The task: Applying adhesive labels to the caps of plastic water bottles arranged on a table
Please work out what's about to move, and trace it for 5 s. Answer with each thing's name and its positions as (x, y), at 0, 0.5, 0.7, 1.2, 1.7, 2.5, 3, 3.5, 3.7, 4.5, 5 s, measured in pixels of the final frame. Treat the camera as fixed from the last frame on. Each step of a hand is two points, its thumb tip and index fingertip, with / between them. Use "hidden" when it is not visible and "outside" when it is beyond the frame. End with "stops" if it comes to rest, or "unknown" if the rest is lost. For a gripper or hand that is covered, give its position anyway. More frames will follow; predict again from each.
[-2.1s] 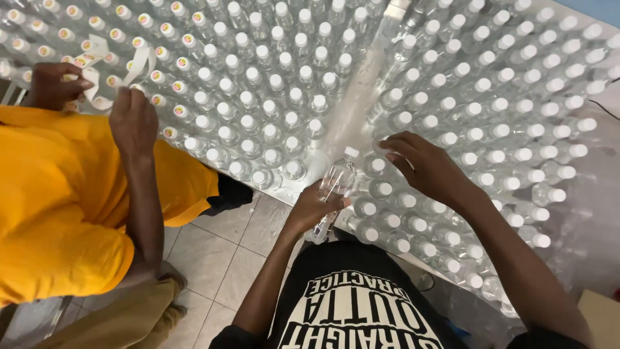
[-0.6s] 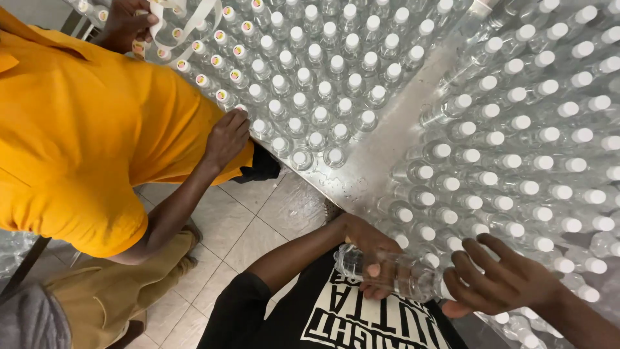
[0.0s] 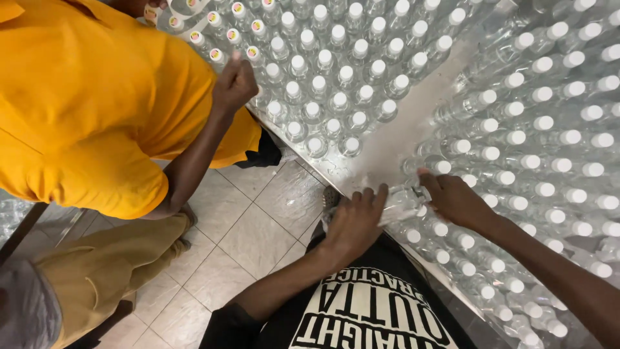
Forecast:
clear water bottle with white cap: (386, 207) (332, 173) (332, 163) stops
clear water bottle with white cap: hidden hidden hidden hidden (543, 4) (615, 96) (523, 171) (552, 179) (532, 189) (529, 226) (581, 84)
left hand: (378, 227)/(381, 189) (336, 177)/(324, 172) (335, 176)/(327, 169) (364, 191)/(366, 186) (373, 195)/(377, 193) (570, 170)/(568, 73) (510, 199)/(513, 179) (543, 220)/(535, 188) (514, 230)/(519, 193) (485, 248)/(506, 246) (518, 128)/(559, 56)
right hand: (420, 183)/(423, 188) (328, 173)/(333, 160) (340, 174)/(343, 153) (515, 39)/(532, 30) outside outside outside/(612, 132) (604, 167)/(594, 144) (587, 169)/(573, 176) outside/(597, 225) outside/(609, 74)

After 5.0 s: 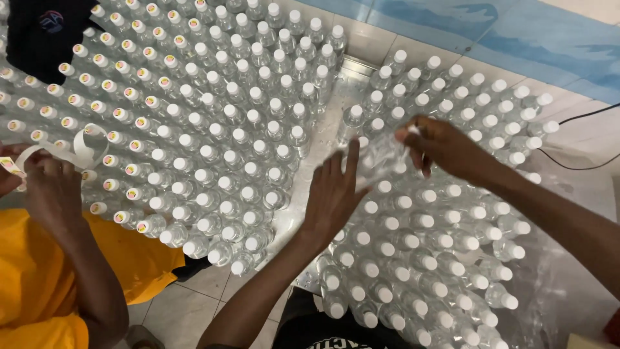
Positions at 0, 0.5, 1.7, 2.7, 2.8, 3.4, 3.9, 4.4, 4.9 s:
clear water bottle with white cap: (378, 160) (350, 66) (356, 54) stops
clear water bottle with white cap: hidden hidden (364, 115) (371, 267) (372, 271) (363, 293) (358, 320) (341, 206) (354, 72)
left hand: (365, 195)/(355, 143) (293, 253)/(283, 226) (350, 227)/(316, 170) (381, 295)/(387, 257) (380, 302)/(384, 261) (361, 321)/(382, 292) (356, 335)/(372, 342) (322, 217)/(345, 183) (315, 193)/(284, 151)
right hand: (400, 137)/(400, 141) (349, 46)/(364, 37) (380, 114)/(389, 91) (411, 241)/(403, 233) (406, 241)/(410, 246) (416, 287)/(405, 262) (423, 330)/(419, 289) (375, 178)/(383, 204) (354, 59)/(369, 47)

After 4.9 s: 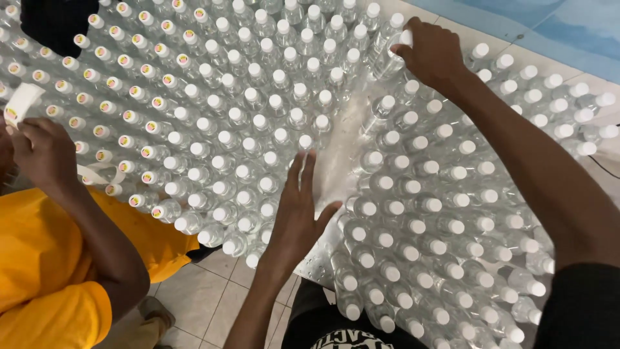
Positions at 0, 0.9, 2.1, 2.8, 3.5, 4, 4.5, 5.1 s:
clear water bottle with white cap: (432, 61) (426, 61) (401, 304) (394, 322) (382, 81) (370, 84) (373, 94) (373, 94)
clear water bottle with white cap: hidden (379, 117) (379, 117) (379, 117) (379, 117) (379, 117) (366, 127) (368, 243)
left hand: (342, 199)/(311, 151) (330, 270)/(319, 232) (388, 332)/(411, 290) (388, 337)/(398, 304) (363, 214)/(329, 163) (345, 264)/(313, 224) (346, 269)/(327, 229) (377, 253)/(379, 231)
right hand: (391, 46)/(408, 32) (426, 49)/(443, 45) (439, 267)/(447, 268) (452, 273)/(461, 292) (380, 64)/(390, 51) (359, 75)/(383, 50) (366, 120)/(373, 107) (424, 183)/(410, 168)

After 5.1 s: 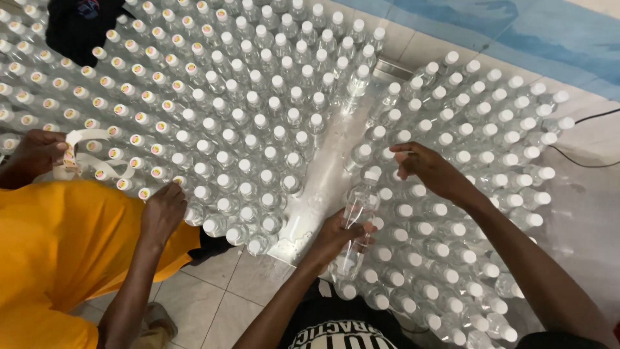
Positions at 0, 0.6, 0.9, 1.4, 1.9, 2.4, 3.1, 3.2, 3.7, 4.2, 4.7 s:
clear water bottle with white cap: (356, 223) (357, 236) (361, 253) (360, 290) (367, 163) (339, 109) stops
clear water bottle with white cap: (359, 159) (359, 159) (359, 159) (359, 159) (359, 159) (359, 159) (346, 167) (344, 172) (371, 228) (380, 238) (358, 270)
left hand: (364, 226)/(365, 210) (368, 241)/(371, 225) (371, 266)/(380, 245) (364, 303)/(378, 293) (367, 195)/(355, 142) (320, 245)/(300, 211) (336, 249)/(322, 209) (337, 242)/(322, 202) (377, 260)/(366, 220) (364, 279)/(362, 232) (351, 298)/(369, 271)
right hand: (401, 160)/(390, 150) (392, 193)/(380, 188) (396, 205)/(393, 210) (423, 251)/(430, 263) (386, 136)/(391, 139) (337, 94)/(347, 84) (347, 165)/(353, 155) (345, 173)/(352, 159) (396, 200)/(388, 180) (407, 207)/(428, 244) (404, 253)/(402, 242)

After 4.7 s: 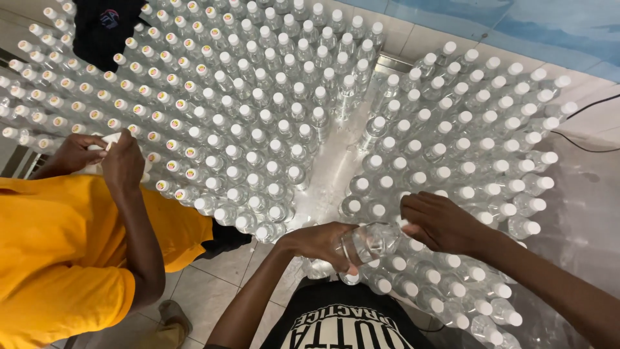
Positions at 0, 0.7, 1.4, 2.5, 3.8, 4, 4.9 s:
clear water bottle with white cap: (358, 246) (355, 255) (346, 122) (336, 115) stops
clear water bottle with white cap: (372, 134) (372, 134) hidden (350, 157) (371, 217) (372, 220) (348, 285)
left hand: (351, 270)/(369, 247) (348, 276)/(368, 266) (352, 180)/(328, 134) (345, 218)/(323, 177) (370, 249)/(366, 211) (366, 251)/(365, 209) (331, 301)/(362, 286)
right hand: (403, 229)/(402, 221) (412, 232)/(412, 230) (347, 112)/(357, 105) (349, 149)/(361, 139) (394, 184)/(422, 204) (403, 185)/(426, 220) (400, 295)/(408, 268)

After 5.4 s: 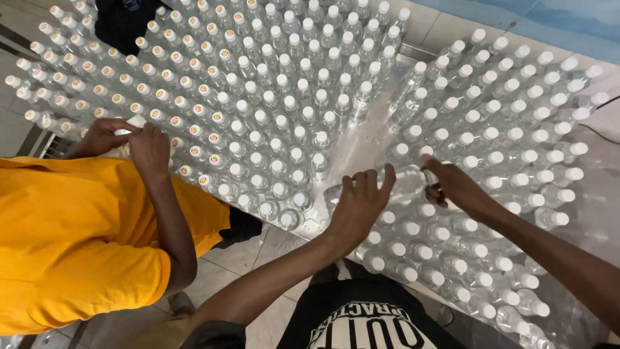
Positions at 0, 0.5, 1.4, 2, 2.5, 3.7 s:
clear water bottle with white cap: (386, 189) (352, 137) (359, 128) stops
clear water bottle with white cap: (412, 80) (412, 80) (404, 96) (406, 164) (392, 207) (411, 232)
left hand: (368, 195)/(385, 168) (352, 210)/(329, 169) (350, 230)/(332, 196) (414, 210)/(383, 143) (399, 215)/(390, 197) (408, 261)/(420, 226)
right hand: (423, 176)/(417, 173) (357, 125)/(359, 117) (404, 80)/(420, 62) (422, 148)/(427, 130) (459, 172)/(454, 159) (460, 216)/(451, 199)

